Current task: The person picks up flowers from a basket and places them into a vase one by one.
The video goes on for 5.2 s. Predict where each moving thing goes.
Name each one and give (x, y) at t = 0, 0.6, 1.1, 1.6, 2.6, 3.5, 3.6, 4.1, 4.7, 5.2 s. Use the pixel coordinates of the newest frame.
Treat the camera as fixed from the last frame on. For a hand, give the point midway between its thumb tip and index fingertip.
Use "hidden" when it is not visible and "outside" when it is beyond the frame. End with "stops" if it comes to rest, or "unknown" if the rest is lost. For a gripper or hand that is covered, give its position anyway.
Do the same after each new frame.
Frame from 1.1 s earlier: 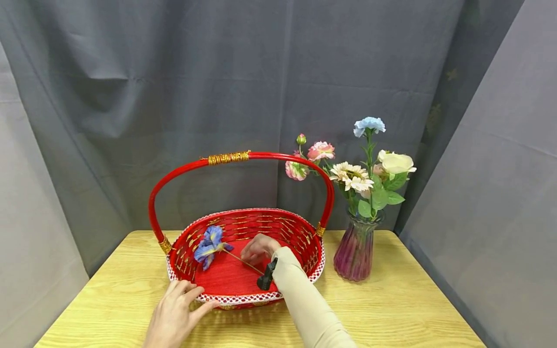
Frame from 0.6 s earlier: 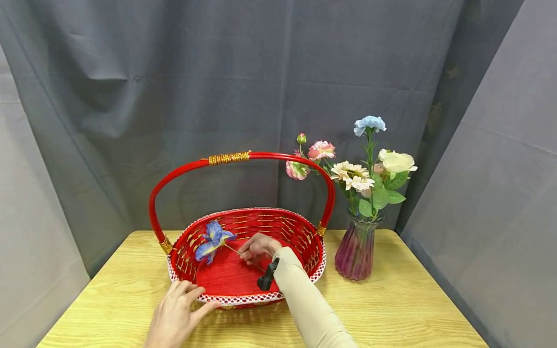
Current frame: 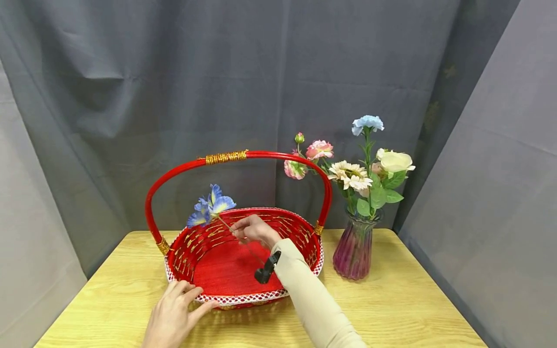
blue iris flower: (213, 210) (208, 201) (223, 198) (248, 196) (284, 182) (294, 167) (294, 164) (301, 153) (327, 145) (351, 154)
right hand: (242, 232) (242, 219) (257, 219) (279, 219) (311, 208) (323, 192) (324, 190) (330, 178) (347, 175) (360, 181)

